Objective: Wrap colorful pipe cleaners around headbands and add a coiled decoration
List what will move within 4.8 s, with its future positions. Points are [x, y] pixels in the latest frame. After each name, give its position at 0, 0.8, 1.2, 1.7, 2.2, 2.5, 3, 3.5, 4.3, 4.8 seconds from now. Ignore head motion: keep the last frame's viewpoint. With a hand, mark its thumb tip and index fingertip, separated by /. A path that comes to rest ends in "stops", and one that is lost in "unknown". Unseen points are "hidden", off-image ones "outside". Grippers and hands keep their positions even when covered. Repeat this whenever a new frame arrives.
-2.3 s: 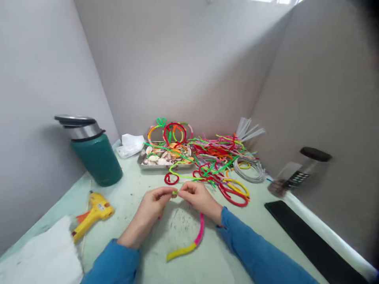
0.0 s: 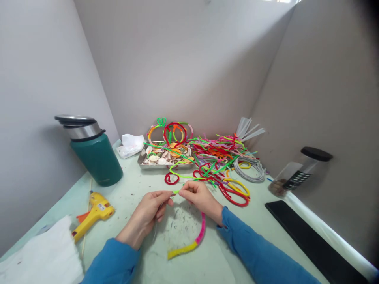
headband wrapped in yellow, pink, orange and green: [204, 220] [204, 220] [204, 220] [204, 222] [205, 221] [204, 222] [205, 218] [206, 216] [212, 213] [201, 202]
left hand: [174, 192]/[174, 200] [175, 192]/[175, 192] [174, 188]/[172, 201] [177, 191]/[173, 201] [175, 197]/[176, 202] [172, 198]/[174, 201] [172, 187]/[176, 197] [179, 195]/[177, 190] [184, 210]/[185, 212] [175, 195]/[175, 201]
right hand: [179, 193]/[183, 196] [179, 192]/[183, 197] [179, 193]/[182, 197] [178, 195]/[181, 199] [180, 194]/[182, 199] [178, 196]/[181, 200] [181, 191]/[185, 196] [182, 190]/[183, 196] [190, 211]/[193, 223] [182, 198]/[176, 207]

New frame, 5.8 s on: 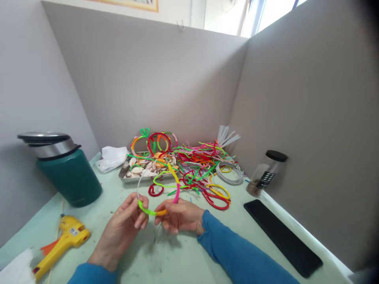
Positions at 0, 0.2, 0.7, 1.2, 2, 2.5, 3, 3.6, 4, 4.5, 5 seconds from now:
headband wrapped in yellow, pink, orange and green: [161, 213] [161, 211] [150, 221] [144, 237] [138, 246] [135, 256] [135, 258] [135, 259] [136, 261] [138, 251] [138, 251]
long red pipe cleaner: hidden hidden hidden hidden hidden hidden hidden hidden [190, 174] [165, 198] [150, 218]
loose lime green pipe cleaner: [160, 185] [160, 185] [160, 185] [160, 185] [160, 185] [160, 185] [162, 188] [198, 136] [199, 92] [157, 145] [178, 142]
left hand: [141, 200]/[142, 202] [139, 198]/[140, 198] [135, 196]/[134, 200] [141, 198]/[141, 203] [155, 201]/[152, 208] [158, 211]/[158, 216] [160, 213]/[161, 218] [160, 215]/[161, 219] [159, 215]/[162, 218] [157, 203]/[160, 196] [154, 202]/[161, 202]
right hand: [167, 205]/[156, 212] [166, 202]/[160, 208] [174, 191]/[171, 196] [172, 192]/[169, 204] [169, 198]/[165, 204] [191, 174]/[188, 175] [187, 189]/[187, 188] [206, 147]/[204, 152] [207, 125]/[204, 129] [173, 156]/[174, 164] [186, 156]/[185, 161]

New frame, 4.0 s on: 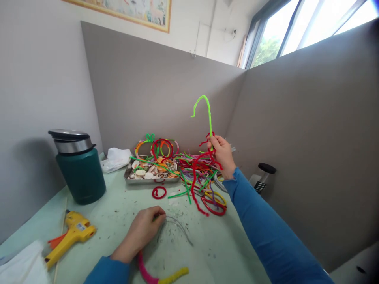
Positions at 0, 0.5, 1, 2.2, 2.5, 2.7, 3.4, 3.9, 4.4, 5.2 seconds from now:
headband wrapped in yellow, pink, orange and green: [140, 257] [142, 247] stops
long red pipe cleaner: [195, 177] [171, 199] [157, 216] [151, 223] [155, 227] [156, 230] [161, 208] [179, 195] [178, 190] [167, 186]
loose lime green pipe cleaner: [209, 110] [167, 150] [184, 149] [193, 164] stops
left hand: [164, 215]/[166, 219] [164, 202]/[164, 197] [162, 200]/[166, 202] [161, 200]/[165, 203] [166, 203]/[172, 209] [167, 205]/[173, 211] [165, 204]/[169, 210] [164, 206]/[167, 213] [160, 200]/[162, 205] [157, 198]/[159, 198]
right hand: [212, 137]/[209, 140] [180, 161]/[180, 168] [190, 162]/[189, 167] [183, 188]/[180, 190] [183, 187]/[180, 189] [181, 189]/[181, 193] [188, 182]/[191, 188] [205, 177]/[206, 182] [208, 176]/[206, 179] [165, 190]/[167, 200]

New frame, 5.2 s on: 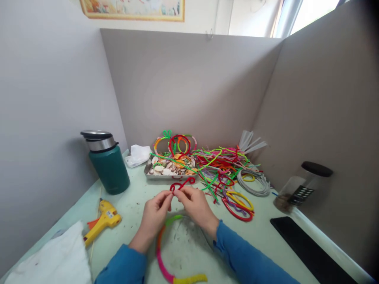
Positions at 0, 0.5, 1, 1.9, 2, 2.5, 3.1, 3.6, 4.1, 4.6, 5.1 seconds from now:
long red pipe cleaner: [182, 185] [188, 181] [192, 181] [188, 178] [191, 176] [199, 171] [193, 175] [190, 191] [199, 204] [204, 234] [216, 219]
left hand: [172, 196]/[175, 196] [174, 201]/[175, 204] [176, 198]/[174, 209] [171, 201]/[171, 206] [170, 201]/[171, 206] [169, 199]/[167, 205] [174, 201]/[175, 200] [178, 207]/[179, 202] [186, 230]/[185, 228] [169, 193]/[172, 197] [162, 190]/[167, 191]
right hand: [180, 189]/[182, 198] [182, 191]/[180, 198] [186, 189]/[185, 198] [179, 200]/[176, 203] [179, 200]/[177, 205] [182, 194]/[183, 198] [185, 191]/[183, 198] [193, 184]/[191, 188] [202, 178]/[199, 183] [178, 207]/[180, 217] [187, 202]/[189, 211]

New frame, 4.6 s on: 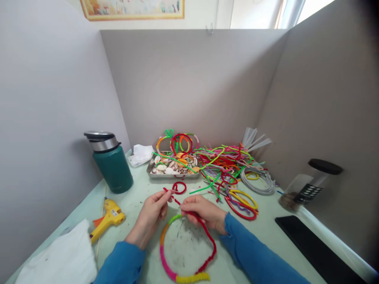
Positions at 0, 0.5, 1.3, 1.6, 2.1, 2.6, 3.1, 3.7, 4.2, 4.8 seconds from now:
headband wrapped in yellow, pink, orange and green: [163, 236] [163, 236] [162, 248] [162, 233] [178, 196] [191, 192] [199, 207] [198, 198] [194, 200] [201, 209]
long red pipe cleaner: [207, 233] [219, 218] [221, 242] [222, 238] [217, 241] [219, 233] [211, 236] [205, 244] [197, 239] [198, 241]
left hand: [172, 192]/[175, 195] [165, 189]/[170, 190] [179, 217]/[181, 217] [172, 197]/[173, 197] [164, 201]/[168, 196] [164, 188]/[171, 188] [174, 195]/[173, 200] [177, 195]/[175, 203] [172, 193]/[169, 201] [174, 196]/[167, 206]
right hand: [181, 206]/[183, 215] [189, 200]/[192, 210] [189, 200]/[189, 204] [193, 195]/[192, 198] [187, 198]/[183, 196] [191, 197]/[193, 202] [188, 190]/[187, 202] [177, 206]/[176, 218] [189, 185]/[185, 193] [180, 210]/[179, 214]

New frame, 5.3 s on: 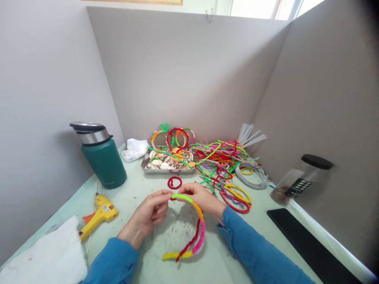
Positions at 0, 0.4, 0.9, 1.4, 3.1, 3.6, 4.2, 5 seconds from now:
headband wrapped in yellow, pink, orange and green: [198, 209] [200, 219] [200, 219] [201, 215] [197, 209] [201, 224] [203, 229] [204, 231]
long red pipe cleaner: [196, 234] [205, 218] [206, 217] [179, 193] [163, 223] [174, 239] [176, 248] [166, 258]
left hand: [171, 195]/[171, 198] [176, 199]/[172, 203] [178, 197]/[174, 204] [179, 198]/[177, 201] [177, 198]/[174, 199] [178, 201]/[175, 197] [173, 203]/[173, 203] [170, 203]/[172, 205]
right hand: [176, 198]/[178, 200] [178, 194]/[179, 195] [178, 191]/[178, 191] [185, 188]/[187, 194] [155, 271]/[162, 260] [180, 200]/[177, 196] [179, 200]/[176, 202] [180, 204]/[178, 201]

